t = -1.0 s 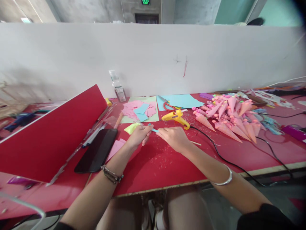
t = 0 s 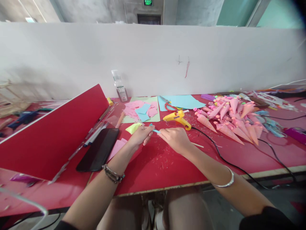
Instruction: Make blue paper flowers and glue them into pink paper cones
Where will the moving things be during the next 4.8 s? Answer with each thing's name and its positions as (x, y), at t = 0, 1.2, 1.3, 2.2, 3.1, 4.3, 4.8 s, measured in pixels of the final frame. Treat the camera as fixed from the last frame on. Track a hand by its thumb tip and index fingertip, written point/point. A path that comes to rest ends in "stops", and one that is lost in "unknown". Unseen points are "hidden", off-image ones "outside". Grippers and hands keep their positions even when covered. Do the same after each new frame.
thin wooden stick: (195, 144) (183, 155) (184, 155) hidden hidden (216, 108) (204, 126)
left hand: (155, 125)/(149, 137) (155, 123)/(151, 135) (155, 123)/(151, 136) (155, 124)/(152, 135) (155, 124)/(156, 126) (155, 126)/(156, 123) (158, 130)/(160, 126)
right hand: (160, 134)/(163, 136) (157, 135)/(160, 142) (157, 135)/(161, 143) (158, 134)/(163, 140) (158, 134)/(157, 123) (209, 96)/(202, 100) (204, 99)/(201, 96)

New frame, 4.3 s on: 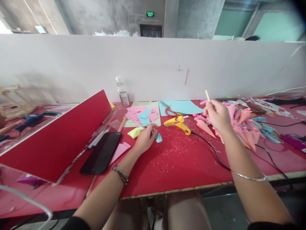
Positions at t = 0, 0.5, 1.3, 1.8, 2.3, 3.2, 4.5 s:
thin wooden stick: (214, 115) (203, 131) stops
right hand: (207, 104)/(200, 107) (203, 106)/(200, 103) (159, 138)/(162, 134) (160, 136)/(161, 135) (161, 135)/(159, 134) (161, 140)/(157, 135) (164, 137)/(164, 143)

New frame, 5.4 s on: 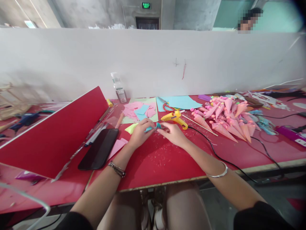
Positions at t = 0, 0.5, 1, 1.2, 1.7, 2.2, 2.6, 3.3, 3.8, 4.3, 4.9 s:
yellow hot glue gun: (175, 118) (175, 118) (175, 118) (175, 118) (175, 118) (175, 118) (175, 118) (174, 117) (177, 107) (173, 111) (173, 111)
blue fringed paper piece: (157, 127) (154, 125) (156, 126) (154, 127) (156, 134) (160, 126) (159, 127) (147, 116) (148, 118) (150, 120) (150, 120)
left hand: (155, 129)/(155, 129) (151, 125)/(152, 126) (152, 126)/(154, 126) (151, 126)/(154, 127) (154, 131)/(156, 133) (153, 130)/(154, 124) (154, 130)/(156, 129) (145, 122)/(147, 122) stops
right hand: (158, 131)/(156, 127) (159, 132)/(158, 132) (160, 131)/(160, 133) (161, 131)/(159, 130) (159, 130)/(155, 127) (162, 126)/(163, 124) (164, 125)/(165, 124) (179, 124)/(179, 120) (172, 119)/(179, 113) (172, 121)/(176, 117) (174, 121)/(176, 117)

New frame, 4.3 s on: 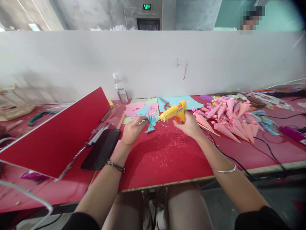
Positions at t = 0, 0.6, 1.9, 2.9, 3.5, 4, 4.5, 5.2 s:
yellow hot glue gun: (175, 111) (175, 111) (176, 111) (177, 110) (176, 111) (176, 111) (175, 117) (176, 118)
blue fringed paper piece: (152, 120) (152, 120) (152, 120) (152, 120) (151, 119) (152, 120) (148, 116) (143, 118)
left hand: (146, 123)/(149, 123) (146, 123)/(148, 123) (147, 123)/(149, 122) (146, 123)/(149, 122) (146, 123)/(148, 122) (146, 123)/(148, 122) (144, 122)/(146, 120) (140, 119)/(141, 119)
right hand: (174, 121)/(178, 117) (176, 121)/(177, 117) (178, 120)/(178, 116) (179, 120)/(179, 115) (178, 120)/(179, 116) (175, 120)/(179, 116) (179, 122)/(178, 120) (188, 108)/(190, 104)

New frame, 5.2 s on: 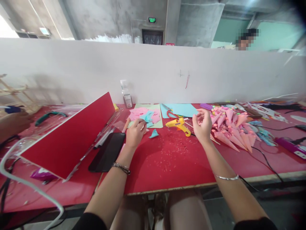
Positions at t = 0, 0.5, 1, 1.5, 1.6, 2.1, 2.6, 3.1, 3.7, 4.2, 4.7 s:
blue fringed paper piece: (149, 123) (147, 123) (150, 138) (149, 144) stops
blue fringed paper piece: (154, 134) (153, 134) (169, 138) (162, 154) (163, 155) (165, 159) (165, 159) (163, 157) (163, 157) (161, 152) (163, 167)
left hand: (146, 125)/(147, 124) (143, 125)/(145, 125) (144, 141)/(145, 143) (145, 152)/(146, 150) (145, 154)/(146, 149) (159, 162)/(160, 155) (163, 163)/(162, 150) (161, 161)/(159, 150) (159, 160)/(160, 159) (156, 159)/(159, 160) (155, 163)/(161, 165)
right hand: (191, 116)/(193, 112) (155, 130)/(153, 130) (172, 136)/(170, 137) (166, 150)/(164, 151) (166, 152)/(164, 153) (167, 156)/(164, 156) (168, 156)/(165, 156) (168, 159)/(165, 156) (168, 158)/(168, 157) (181, 149)/(181, 148) (172, 160)/(169, 158)

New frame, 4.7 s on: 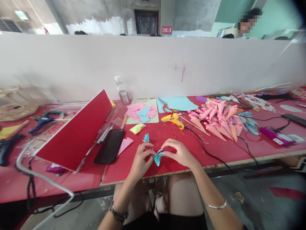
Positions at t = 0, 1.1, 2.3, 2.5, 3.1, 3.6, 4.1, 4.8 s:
blue fringed paper piece: (146, 138) (146, 138) (160, 140) (160, 144) (157, 145) (157, 146) (155, 145) (154, 145)
blue fringed paper piece: (158, 158) (159, 161) (150, 141) (152, 145) (153, 147) (153, 147) (152, 145) (151, 144)
left hand: (151, 155)/(156, 156) (150, 156)/(155, 159) (149, 146)/(148, 147) (148, 151)/(149, 151) (150, 154)/(150, 153) (152, 152)/(151, 149) (151, 148)/(150, 148) (151, 148)/(150, 148)
right hand: (165, 152)/(162, 151) (160, 156)/(158, 158) (163, 138)/(163, 141) (163, 143)/(163, 144) (162, 146)/(162, 147) (162, 147)/(161, 148) (159, 149)/(160, 150) (158, 148)/(157, 148)

